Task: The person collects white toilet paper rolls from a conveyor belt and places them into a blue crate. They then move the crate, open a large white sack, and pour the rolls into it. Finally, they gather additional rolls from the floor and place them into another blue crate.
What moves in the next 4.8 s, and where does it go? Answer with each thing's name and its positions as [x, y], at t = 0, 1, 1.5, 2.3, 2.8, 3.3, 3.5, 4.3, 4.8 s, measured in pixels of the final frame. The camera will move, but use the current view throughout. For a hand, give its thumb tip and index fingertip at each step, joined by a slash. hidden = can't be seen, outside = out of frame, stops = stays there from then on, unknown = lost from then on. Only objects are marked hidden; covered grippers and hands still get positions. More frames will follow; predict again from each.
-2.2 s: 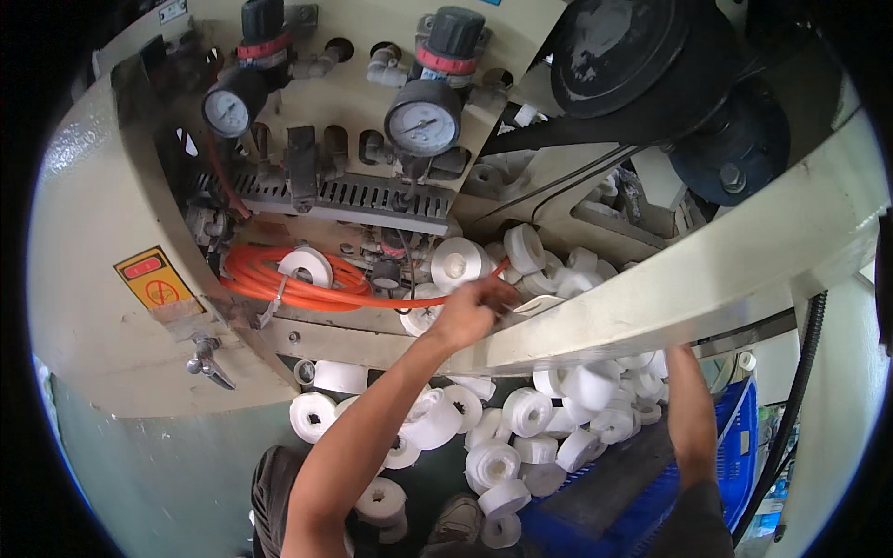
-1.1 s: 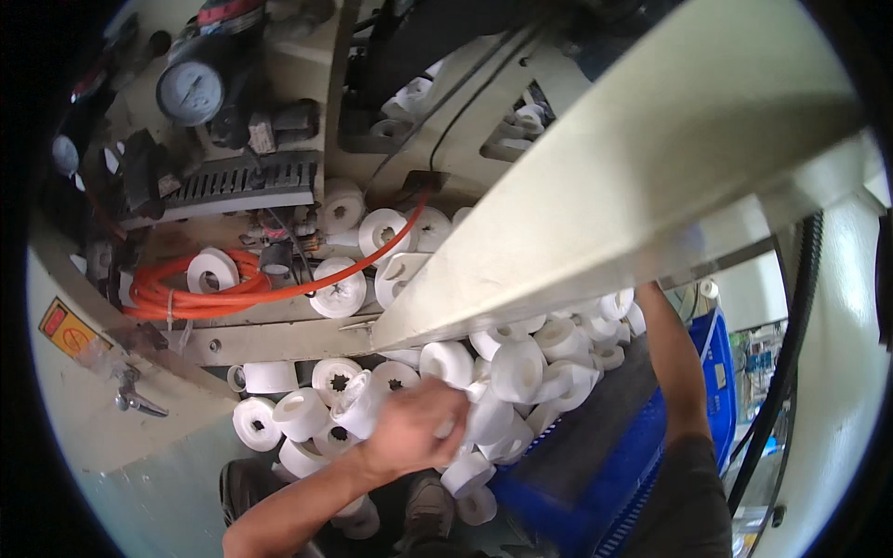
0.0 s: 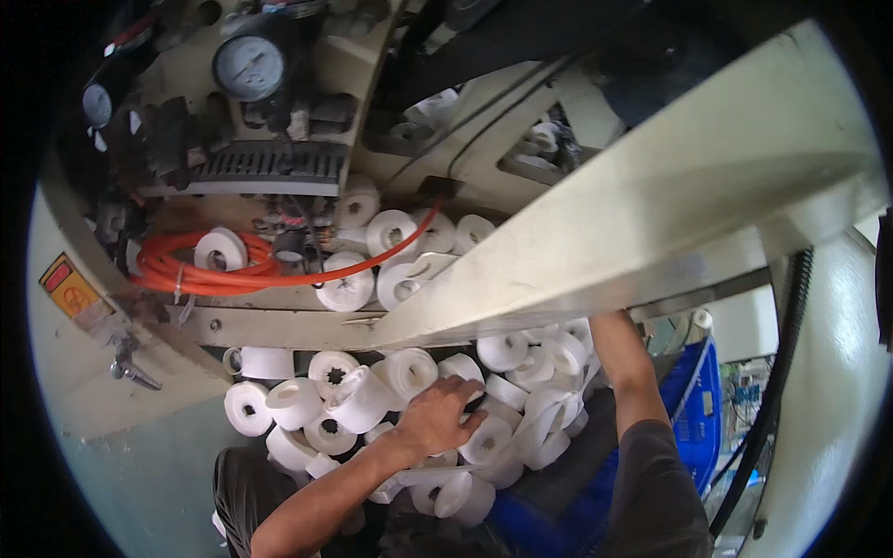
blue plastic crate with grey taped side: [614, 453] [614, 453] [614, 453] [614, 453] [618, 549] [651, 489] [656, 463] [639, 537] outside
left hand: [482, 415]/[480, 390] [542, 380]/[539, 332] [520, 391]/[537, 356] [269, 483]/[309, 476] [353, 512]/[391, 501] [335, 487]/[358, 471] [326, 491]/[357, 478] [355, 501]/[377, 485] outside
right hand: [525, 280]/[536, 249] [580, 289]/[597, 265] [549, 325]/[562, 300] [466, 449]/[503, 420] outside [634, 512]/[641, 512] [652, 482]/[659, 485] outside outside

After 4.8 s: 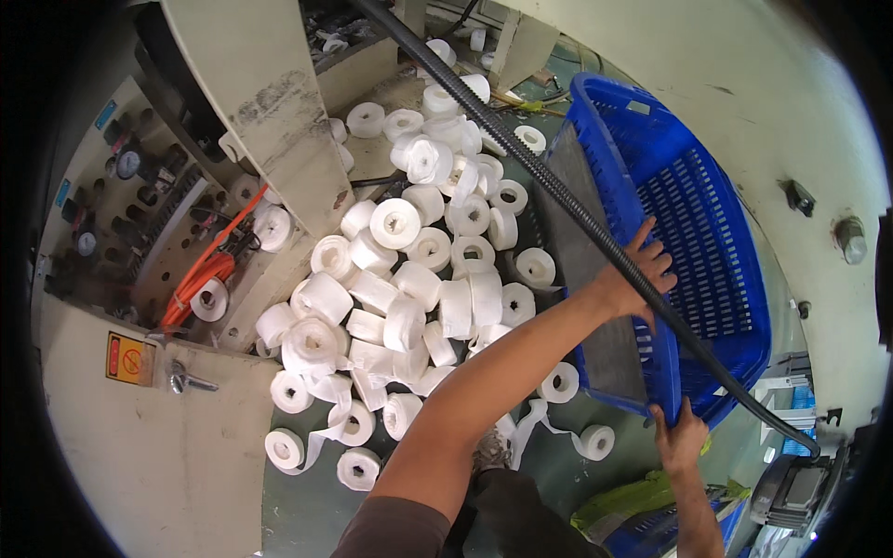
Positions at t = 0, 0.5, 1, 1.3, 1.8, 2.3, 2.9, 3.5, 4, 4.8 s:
blue plastic crate with grey taped side: [656, 251] [662, 205] [582, 164] [609, 219] [656, 217] [569, 164] [603, 218] [625, 155] [617, 160] [556, 164]
left hand: [645, 320]/[669, 279] [656, 193]/[662, 171] [637, 278]/[636, 270] [617, 376]/[631, 361] [659, 253]/[662, 222] [631, 258]/[622, 233] [614, 294]/[620, 269] [444, 242]/[432, 210] [440, 354]/[434, 321] [408, 322]/[400, 303]
right hand: [656, 407]/[677, 406] [676, 281]/[694, 281] [676, 341]/[689, 326] [656, 433]/[673, 426] [678, 345]/[695, 338] [687, 313]/[698, 305] [648, 394]/[667, 391] [565, 189]/[589, 197] [619, 224]/[635, 198] [460, 172]/[491, 165]

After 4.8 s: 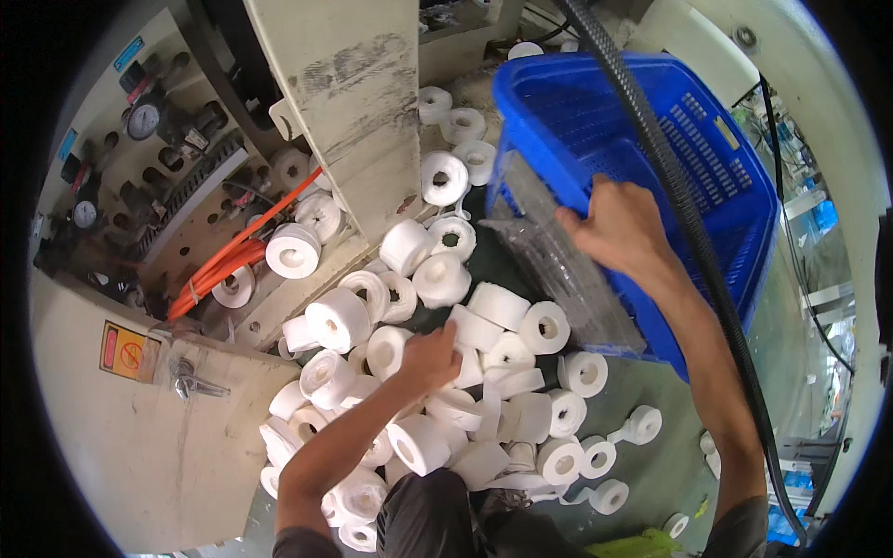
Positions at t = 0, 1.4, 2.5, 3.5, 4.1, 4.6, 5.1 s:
blue plastic crate with grey taped side: [628, 202] [628, 213] [638, 278] [575, 272] [565, 252] [567, 263] [570, 261]
left hand: [455, 353]/[449, 330] [412, 413]/[409, 363] [508, 350]/[493, 311] [475, 372]/[451, 340] stops
right hand: [565, 213]/[599, 211] [593, 226]/[608, 198] [597, 398]/[633, 396] [619, 408]/[657, 396] [630, 397]/[673, 376] [625, 401]/[667, 385] [622, 402]/[667, 385]

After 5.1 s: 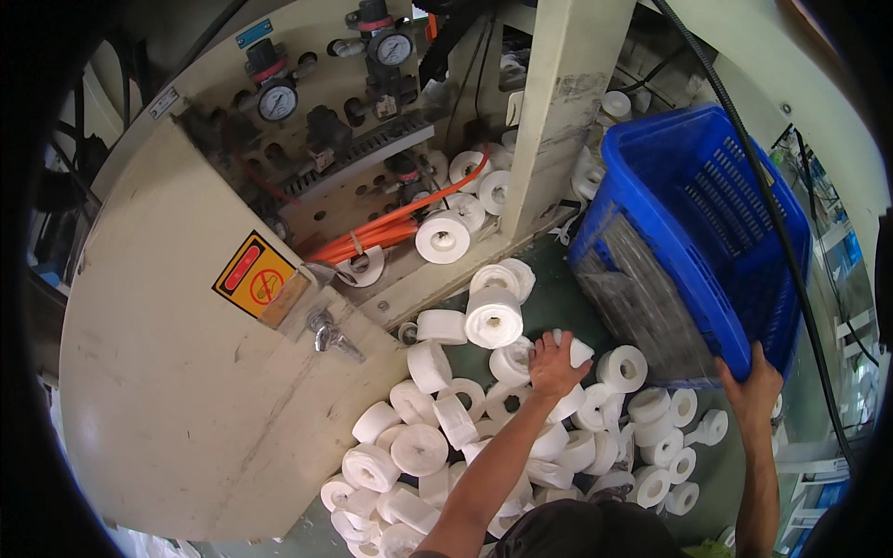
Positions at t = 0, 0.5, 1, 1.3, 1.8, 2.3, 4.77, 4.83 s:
blue plastic crate with grey taped side: [694, 244] [703, 247] [740, 244] [721, 243] [721, 238] [724, 250] [800, 354] [800, 354]
left hand: [588, 363]/[569, 335] [588, 363]/[568, 337] [661, 265]/[658, 218] [673, 208]/[658, 215] [656, 212]/[642, 218] [661, 223]/[650, 228] [607, 450]/[599, 427] [618, 453]/[607, 425]
right hand: [725, 361]/[754, 344] [723, 364]/[751, 352] [780, 365]/[800, 355] [765, 363]/[765, 344] [762, 366]/[765, 345] [764, 376]/[766, 357] [631, 510]/[634, 502] [633, 510]/[635, 502]

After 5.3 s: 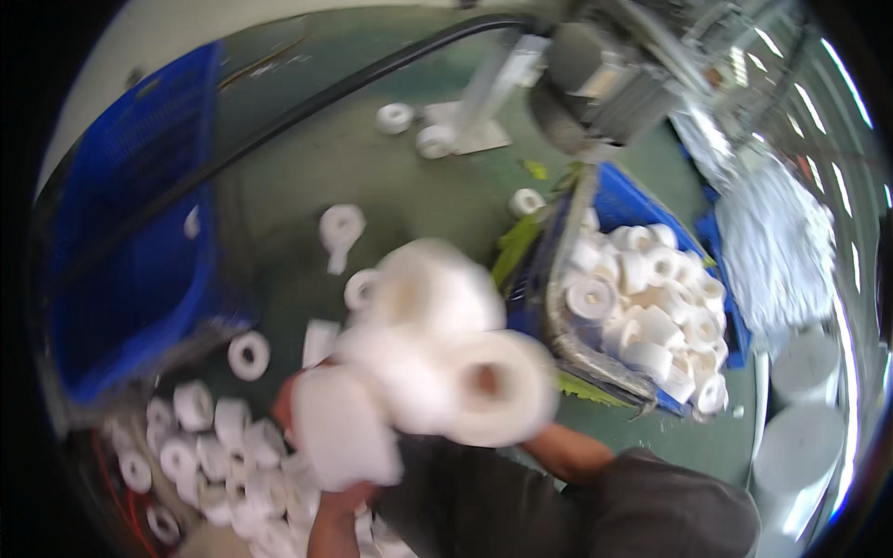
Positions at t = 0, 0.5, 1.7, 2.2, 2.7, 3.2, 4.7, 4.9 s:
white paper roll with loose tail: [342, 226] [342, 226] [342, 226] [342, 226] [362, 221] [359, 262] stops
bunch of white paper rolls: hidden hidden hidden [318, 315] [337, 349] [391, 422] [472, 486] [707, 413]
bunch of white paper rolls: hidden hidden [332, 439] [332, 439] [332, 439] [332, 439] [339, 470] [421, 452]
left hand: [369, 433]/[358, 375] [417, 391]/[404, 367] [657, 327]/[673, 294] [379, 299]/[360, 279] [378, 350]/[358, 336] [412, 429]/[409, 416] [328, 450]/[317, 462] [403, 434]/[381, 442]
right hand: [424, 369]/[421, 346] [691, 325]/[688, 306] [695, 332]/[726, 279] [346, 285]/[346, 249] [370, 264]/[361, 227] [421, 398]/[410, 354] [483, 458]/[468, 442] [698, 369]/[726, 333]

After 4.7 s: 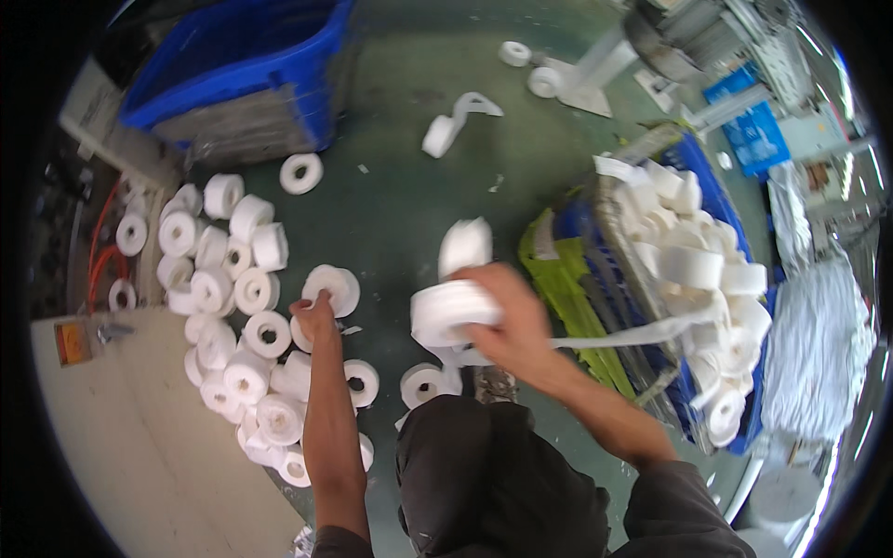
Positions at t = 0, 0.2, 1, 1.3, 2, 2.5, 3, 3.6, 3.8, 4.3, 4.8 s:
bunch of white paper rolls: [458, 296] [774, 281] hidden hidden hidden hidden hidden hidden hidden hidden hidden
bunch of white paper rolls: [326, 297] [423, 257] hidden hidden hidden hidden hidden hidden hidden hidden hidden
bunch of white paper rolls: hidden hidden [360, 386] [360, 389] [744, 307] hidden hidden hidden hidden hidden hidden
bunch of white paper rolls: hidden hidden [289, 408] [282, 414] [298, 365] [696, 254] hidden hidden hidden hidden hidden
white paper roll: hidden hidden [543, 358] [543, 358] [543, 358] [617, 371] [706, 381] hidden hidden hidden hidden
bunch of white paper rolls: hidden hidden [236, 373] [236, 373] [236, 373] [236, 373] [236, 373] [236, 373] [233, 368] [258, 380] [311, 345]
left hand: [329, 286]/[311, 295] [413, 267]/[387, 259] [318, 438]/[300, 381] [295, 400]/[304, 361] [296, 392]/[299, 353] [648, 331]/[661, 222] [327, 399]/[316, 382] [293, 427]/[269, 409] [287, 439]/[252, 428] [277, 425]/[253, 400] [290, 410]/[269, 381]
right hand: [481, 323]/[476, 286] [754, 304]/[788, 274] [386, 382]/[347, 394] [374, 398]/[352, 393] [743, 310]/[767, 294] [523, 384]/[542, 370] [652, 387]/[676, 362] [266, 353]/[276, 297] [234, 365]/[247, 312] [273, 383]/[262, 346] [329, 367]/[319, 315]

